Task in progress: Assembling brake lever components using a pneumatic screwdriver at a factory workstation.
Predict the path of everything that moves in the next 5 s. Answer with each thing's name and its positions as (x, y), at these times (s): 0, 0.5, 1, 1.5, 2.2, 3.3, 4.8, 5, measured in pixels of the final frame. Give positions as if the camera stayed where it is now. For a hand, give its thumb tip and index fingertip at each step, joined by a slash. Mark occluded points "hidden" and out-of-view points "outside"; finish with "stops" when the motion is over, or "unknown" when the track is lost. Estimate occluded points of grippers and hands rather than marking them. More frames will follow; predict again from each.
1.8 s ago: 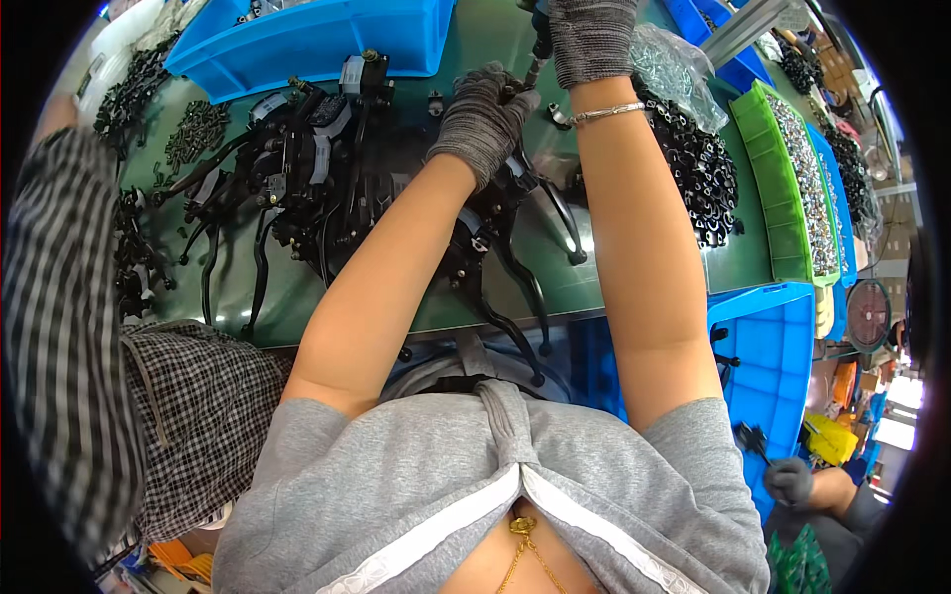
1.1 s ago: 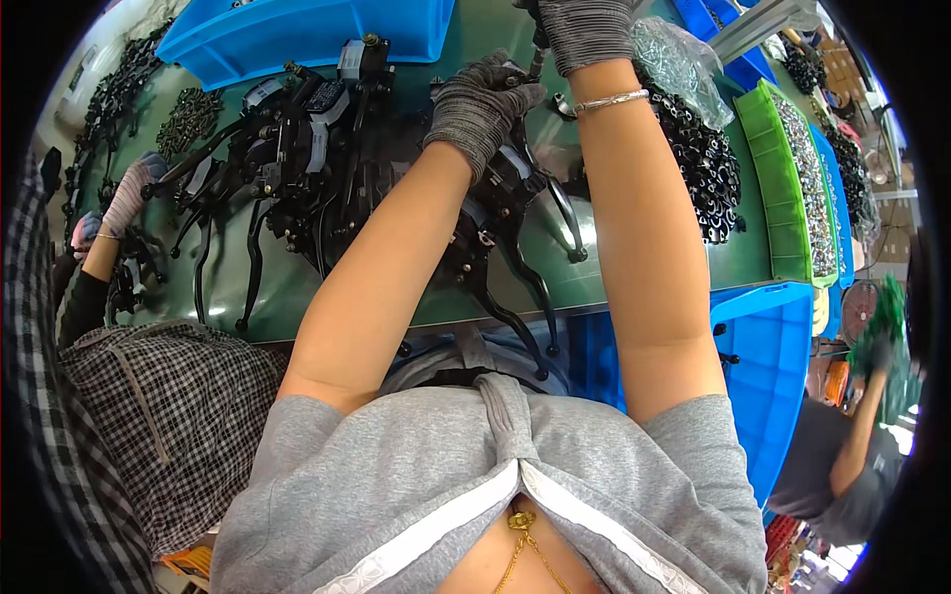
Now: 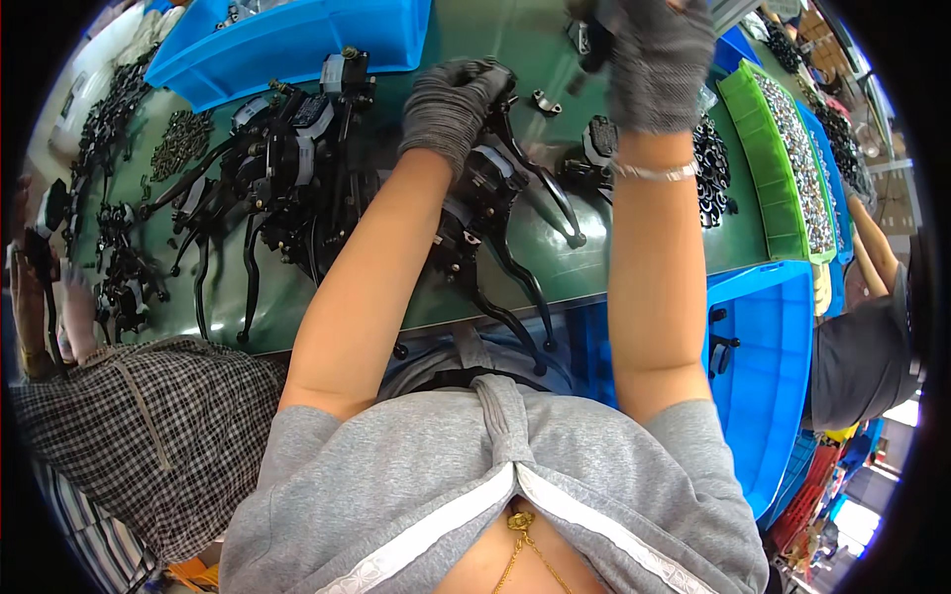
pneumatic screwdriver: (600, 33) (742, 80) (706, 97) (654, 84) (625, 70) (713, 79) stops
black brake lever assembly: (498, 111) (512, 86) stops
black brake lever assembly: (593, 160) (593, 160) (556, 173) (552, 162) (545, 156) (554, 169) (576, 159) (592, 145)
left hand: (504, 74)/(488, 71) (549, 147)/(540, 107) (581, 158)/(565, 137) (578, 171)/(578, 138) (573, 173)/(563, 146) (566, 127)/(546, 110) (469, 367)/(480, 351) (521, 340)/(533, 315)
right hand: outside (686, 62)/(719, 62) (676, 45)/(697, 27) (655, 33)/(664, 29) (625, 2)/(637, 10) (665, 67)/(693, 46) (554, 198)/(595, 150) (574, 205)/(596, 160)

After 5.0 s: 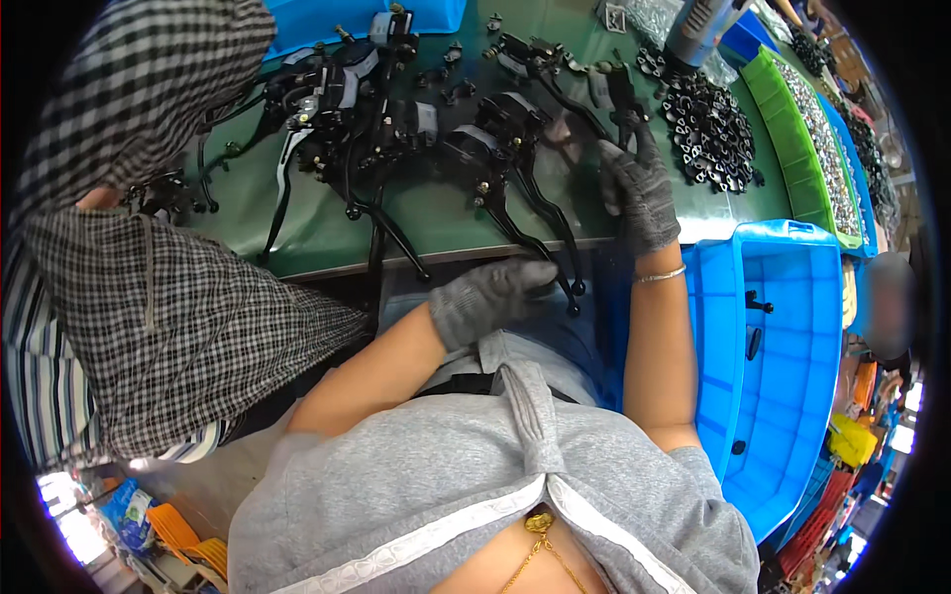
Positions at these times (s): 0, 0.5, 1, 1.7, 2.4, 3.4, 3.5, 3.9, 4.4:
black brake lever assembly: (535, 65) (525, 74) outside hidden hidden hidden hidden hidden hidden
black brake lever assembly: (618, 98) (623, 101) outside hidden hidden hidden hidden hidden hidden
pair of black brake lever assemblies: (498, 151) (494, 154) (345, 146) hidden hidden hidden hidden hidden hidden
bunch of black brake levers: hidden hidden hidden hidden (720, 415) (711, 411) (713, 422) (756, 407) (799, 451)
left hand: (550, 279)/(562, 262) (563, 254)/(553, 280) (344, 209)/(364, 244) (250, 119)/(298, 100) (489, 146)/(498, 129) (460, 159)/(471, 145) stops
right hand: (603, 147)/(623, 115) (619, 159)/(627, 124) (468, 82)/(484, 21) (355, 104)/(351, 67) (715, 457)/(738, 441) (677, 440)/(692, 425) (686, 444)/(697, 427) (736, 425)/(749, 404) (775, 465)/(793, 447)

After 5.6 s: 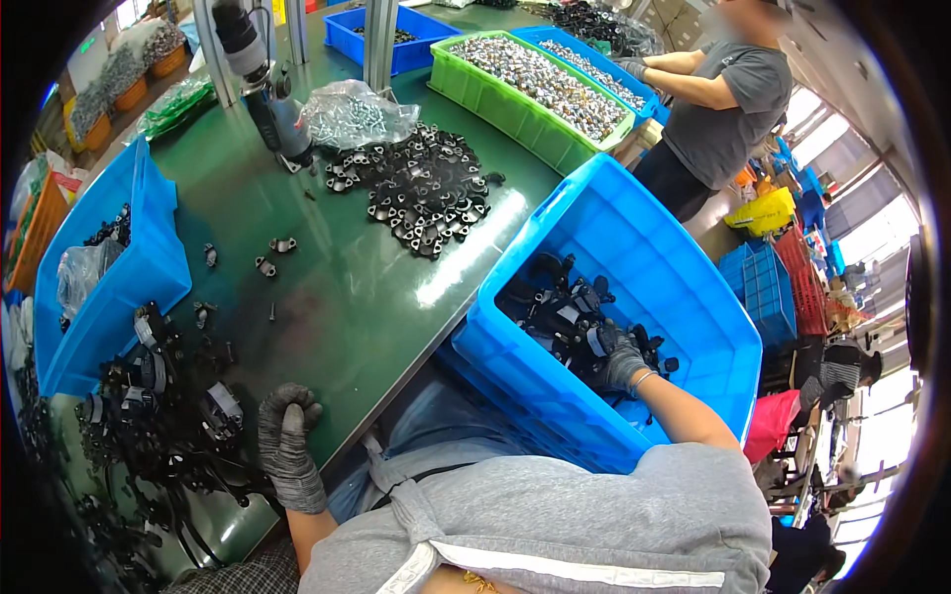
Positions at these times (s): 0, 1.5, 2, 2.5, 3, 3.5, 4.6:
bunch of black brake levers: (591, 339) (626, 333) (692, 289) (751, 254) (778, 228) (710, 201) (261, 329)
left hand: (294, 408)/(290, 395) (282, 402)/(282, 387) (281, 402)/(279, 384) (277, 394)/(279, 376) (642, 320)/(647, 259) (488, 316)/(488, 274) (230, 421)/(221, 412)
right hand: (584, 377)/(600, 326) (623, 390)/(621, 361) (678, 356)/(686, 322) (719, 310)/(722, 316) (755, 256)/(729, 245) (696, 256)/(649, 243) (339, 394)/(342, 363)

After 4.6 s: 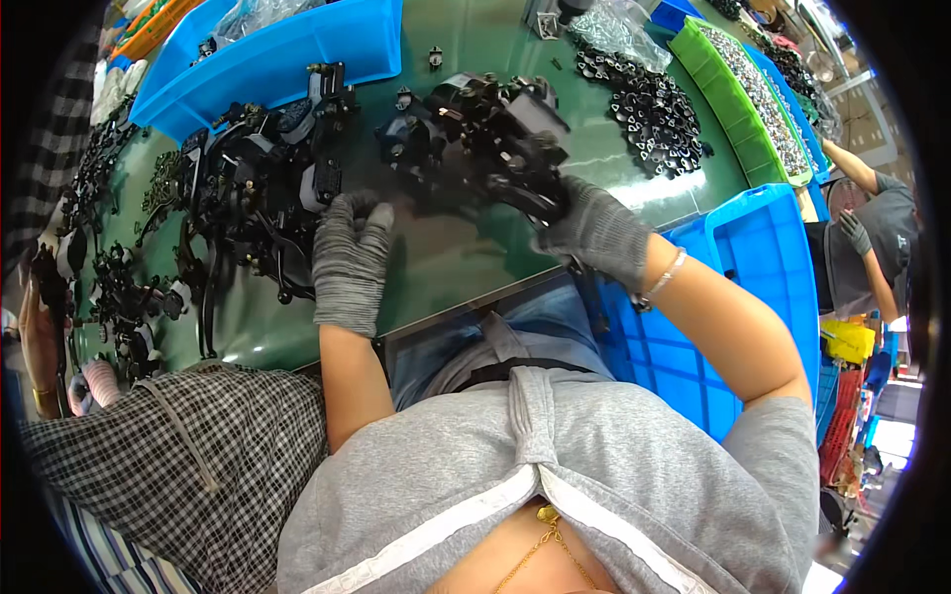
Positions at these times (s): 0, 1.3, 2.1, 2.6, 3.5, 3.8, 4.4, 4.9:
pneumatic screwdriver: outside outside outside outside outside outside (579, 38) (543, 74)
bunch of black brake levers: (490, 137) (488, 91) stops
black brake lever assembly: hidden (400, 62) (480, 160) (493, 166) (487, 171) (488, 166) (473, 162) (471, 165)
left hand: (383, 212)/(367, 202) (388, 69)/(361, 71) (464, 167)/(438, 133) (467, 179)/(447, 147) (446, 184)/(434, 158) (458, 183)/(442, 156) (492, 184)/(458, 148) (492, 180)/(454, 138)
right hand: (530, 238)/(538, 214) (546, 139)/(562, 116) (670, 126)/(653, 109) (739, 268)/(684, 267) (554, 266)/(553, 245) (596, 202)/(596, 172) (576, 9)/outside (542, 6)/outside

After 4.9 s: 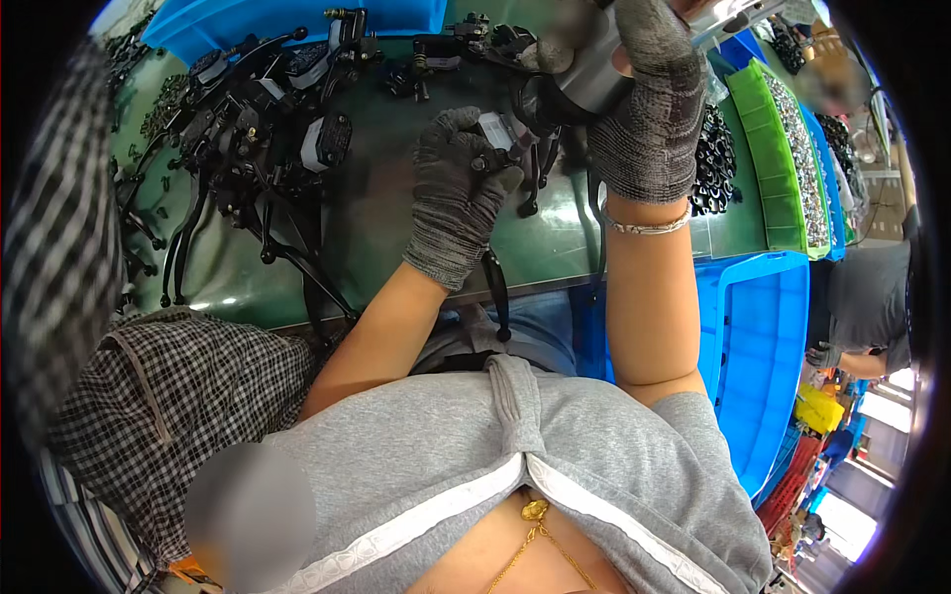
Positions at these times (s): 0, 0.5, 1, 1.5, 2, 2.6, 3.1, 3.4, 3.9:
pneumatic screwdriver: (597, 74) (577, 75) (609, 71) (542, 93) (689, 75) (768, 111) (682, 109) (655, 98) (684, 97)
black brake lever assembly: (496, 156) (493, 155) (499, 152) (484, 153) (512, 162) (439, 181) stops
black brake lever assembly: (606, 138) (606, 138) (606, 138) (606, 138) (606, 138) (606, 129) (555, 154) (546, 151) (546, 151)
left hand: (514, 170)/(485, 116) (512, 178)/(481, 116) (505, 176)/(485, 122) (501, 168)/(489, 127) (495, 115)/(467, 101) (627, 153)/(616, 114) (558, 170)/(551, 140) (553, 176)/(545, 148) (557, 179)/(543, 153)
right hand: (635, 4)/outside outside (666, 3)/outside (540, 14)/outside (748, 33)/(710, 11) (733, 94)/(744, 83) (723, 64)/(705, 51) (707, 51)/(679, 32) (756, 70)/(708, 42)

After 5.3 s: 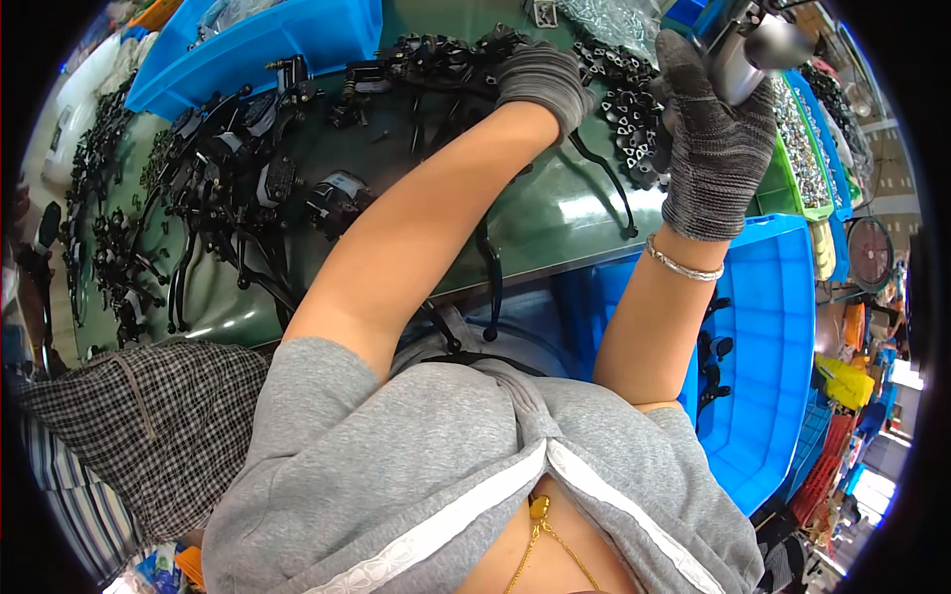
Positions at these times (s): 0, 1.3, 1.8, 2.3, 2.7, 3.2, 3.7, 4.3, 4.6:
pneumatic screwdriver: (739, 62) (601, 61) (574, 70) (582, 48) (559, 68) (573, 69) (693, 61) (728, 51) (729, 47)
black brake lever assembly: (557, 111) (525, 134) (527, 138) (524, 134) (516, 136) (537, 138) (535, 127) (557, 143) (557, 143)
black brake lever assembly: hidden hidden hidden hidden hidden hidden (393, 69) (414, 62) (442, 23)
left hand: (591, 98)/(562, 76) (545, 159)/(529, 134) (551, 163)/(530, 133) (549, 159)/(531, 132) (548, 157)/(524, 131) (565, 169)/(543, 131) (577, 133)/(547, 113) (469, 61)/(455, 41) (458, 25)/(445, 2)
right hand: (669, 54)/(702, 39) outside outside outside outside (535, 17)/(551, 6) (696, 23)/(676, 13) (664, 43)/(678, 29) (667, 43)/(679, 22)

